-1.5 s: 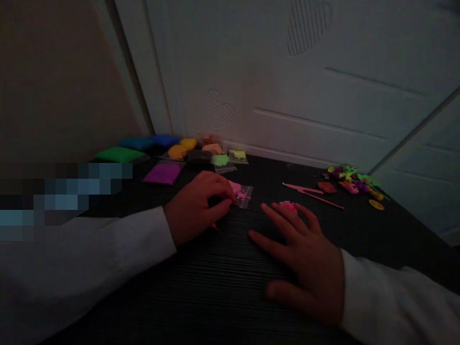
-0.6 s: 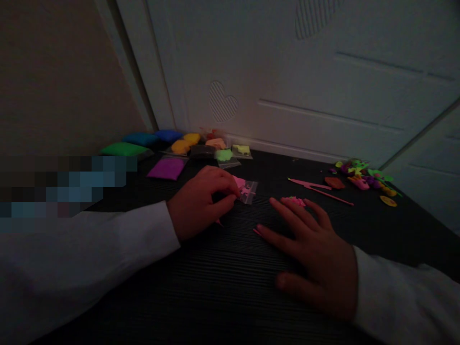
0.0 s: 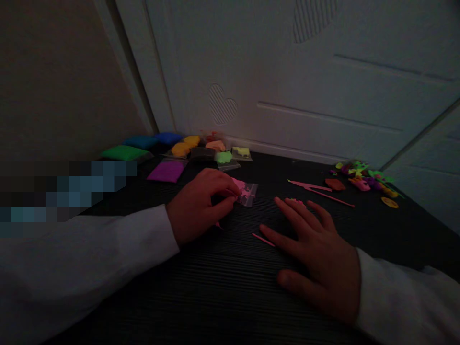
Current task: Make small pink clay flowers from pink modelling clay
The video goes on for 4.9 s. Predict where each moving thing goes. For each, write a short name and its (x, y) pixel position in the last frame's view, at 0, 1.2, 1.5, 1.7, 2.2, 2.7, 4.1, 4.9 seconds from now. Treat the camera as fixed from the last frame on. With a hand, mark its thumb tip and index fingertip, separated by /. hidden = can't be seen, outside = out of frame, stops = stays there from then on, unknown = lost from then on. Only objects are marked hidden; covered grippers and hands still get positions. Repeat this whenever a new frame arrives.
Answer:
thin pink clay strip: (263, 240) (250, 243) (253, 253) (252, 239) (257, 239) (257, 240) (261, 241) (263, 242)
left hand: (234, 200)/(241, 197) (234, 200)/(241, 201) (235, 200)/(242, 200) (234, 201)/(241, 199) (234, 202)/(241, 199) (235, 202)/(241, 200) (237, 230)/(252, 232) (239, 223)/(247, 221)
right hand: (273, 291)/(260, 238) (270, 300)/(252, 242) (269, 316)/(249, 247) (267, 301)/(254, 241) (267, 296)/(255, 241) (270, 284)/(258, 232) (284, 247)/(273, 239) (325, 190)/(320, 184)

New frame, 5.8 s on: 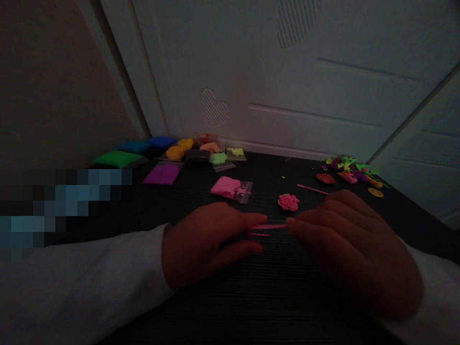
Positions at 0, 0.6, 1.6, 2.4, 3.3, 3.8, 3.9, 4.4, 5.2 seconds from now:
thin pink clay strip: (258, 235) (258, 235) (250, 222) (253, 232) stops
pink plastic clay knife: (277, 226) (296, 209) (282, 222) (273, 228) (276, 225) (272, 227) (268, 227) (265, 230) (263, 231)
left hand: (250, 242)/(265, 213) (252, 233)/(250, 214) (243, 229)/(248, 226) (246, 236)/(247, 231) (127, 154)/(126, 157) (226, 224)/(246, 215) (225, 226)/(248, 218) (233, 237)/(256, 221) (237, 236)/(252, 223)
right hand: (303, 234)/(288, 230) (305, 225)/(301, 211) (292, 234)/(280, 221) (291, 247)/(266, 228) (293, 238)/(274, 218) (290, 248)/(262, 226) (290, 248)/(262, 226) (286, 249)/(266, 236) (286, 251)/(265, 240)

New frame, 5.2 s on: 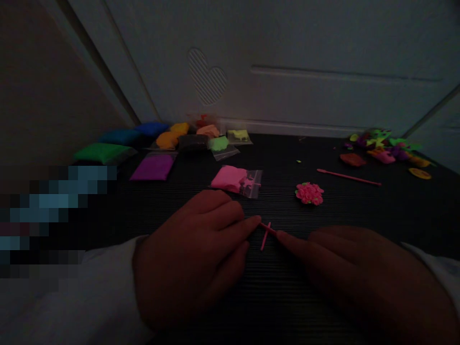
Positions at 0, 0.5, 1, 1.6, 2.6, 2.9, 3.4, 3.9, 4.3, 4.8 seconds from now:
thin pink clay strip: (265, 237) (265, 237) (265, 237) (265, 237) (265, 237) (258, 239) (257, 238) (257, 250) (258, 250) (253, 243)
pink plastic clay knife: (282, 237) (286, 238) (286, 230) (282, 243) (284, 246) (285, 246) (289, 229) (290, 231) (288, 231) (287, 233)
left hand: (249, 243)/(266, 224) (245, 240)/(266, 220) (241, 239)/(266, 218) (241, 250)/(268, 231) (240, 242)/(261, 233) (239, 243)/(261, 228) (244, 245)/(256, 237) (242, 250)/(254, 245) (249, 250)/(252, 251) (249, 247)/(249, 251)
right hand: (315, 262)/(285, 245) (316, 265)/(286, 241) (322, 261)/(288, 239) (318, 278)/(285, 249) (317, 267)/(285, 250) (317, 267)/(285, 250) (330, 254)/(290, 234) (325, 255)/(289, 230) (324, 256)/(286, 229) (322, 260)/(284, 234)

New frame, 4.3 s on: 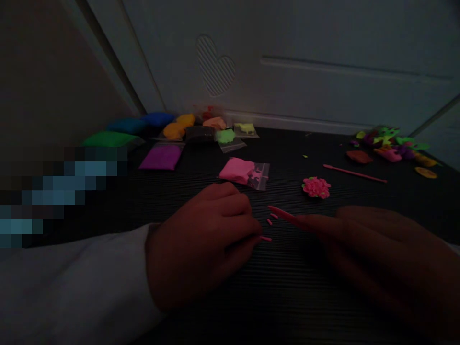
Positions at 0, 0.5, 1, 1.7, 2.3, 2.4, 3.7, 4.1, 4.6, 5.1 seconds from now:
thin pink clay strip: (265, 239) (261, 232) (261, 235) (261, 235) hidden hidden (256, 238) stops
pink plastic clay knife: (296, 220) (295, 223) (284, 240) (282, 243) (281, 243) (280, 244) (345, 180) (344, 189) (340, 186) (340, 186)
left hand: (257, 238)/(259, 239) (258, 235)/(257, 240) (248, 229)/(256, 234) (249, 237)/(264, 237) (251, 237)/(265, 238) (252, 240)/(265, 239) (247, 236)/(254, 235) (246, 235)/(251, 237) stops
right hand: (331, 245)/(295, 219) (329, 249)/(293, 223) (313, 265)/(287, 245) (308, 272)/(281, 245) (307, 273)/(281, 248) (307, 269)/(279, 245) (358, 186)/(348, 180) (358, 190)/(346, 184) (285, 227)/(265, 211) (288, 218)/(282, 218)

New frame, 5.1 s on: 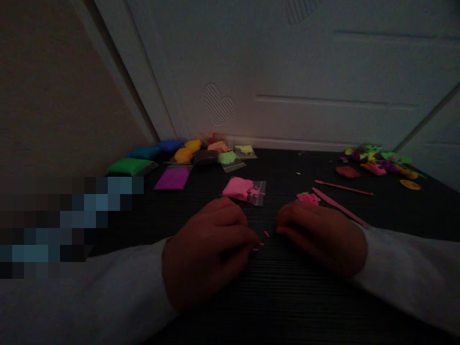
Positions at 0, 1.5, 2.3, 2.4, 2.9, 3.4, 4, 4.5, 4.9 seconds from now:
tiny pink clay piece: hidden (287, 217) (296, 231) (298, 232) (299, 231) hidden hidden hidden (285, 232)
left hand: (247, 242)/(263, 246) (246, 244)/(262, 245) (243, 239)/(260, 242) (243, 239)/(262, 241) (243, 238)/(263, 242) (244, 238)/(263, 240) (244, 238)/(261, 242) (244, 238)/(260, 238) (246, 237)/(260, 238)
right hand: (284, 230)/(279, 229) (287, 225)/(276, 207) (296, 227)/(301, 238) (294, 234)/(297, 235) (296, 236)/(295, 237) (296, 239)/(291, 245) (296, 245)/(292, 249) (295, 238)/(281, 232) (292, 238)/(277, 228)

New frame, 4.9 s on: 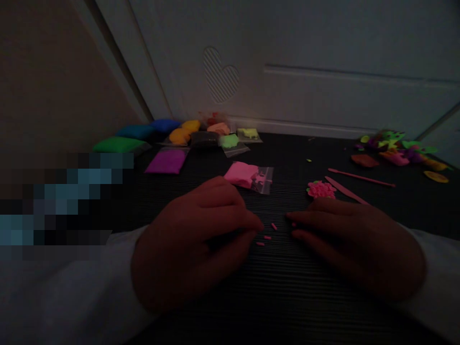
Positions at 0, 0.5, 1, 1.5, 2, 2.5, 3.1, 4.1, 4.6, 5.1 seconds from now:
tiny pink clay piece: (274, 226) (274, 226) (279, 221) (286, 215) (281, 217) (301, 227) (321, 236) (306, 228) (321, 230) (312, 230)
right hand: (302, 233)/(285, 220) (294, 233)/(276, 223) (298, 234)/(286, 228) (304, 233)/(281, 215) (308, 227)/(280, 220) (303, 240)/(300, 232) (310, 248)/(310, 232) (308, 231)/(304, 226) (310, 238)/(311, 231) (306, 238)/(303, 231)

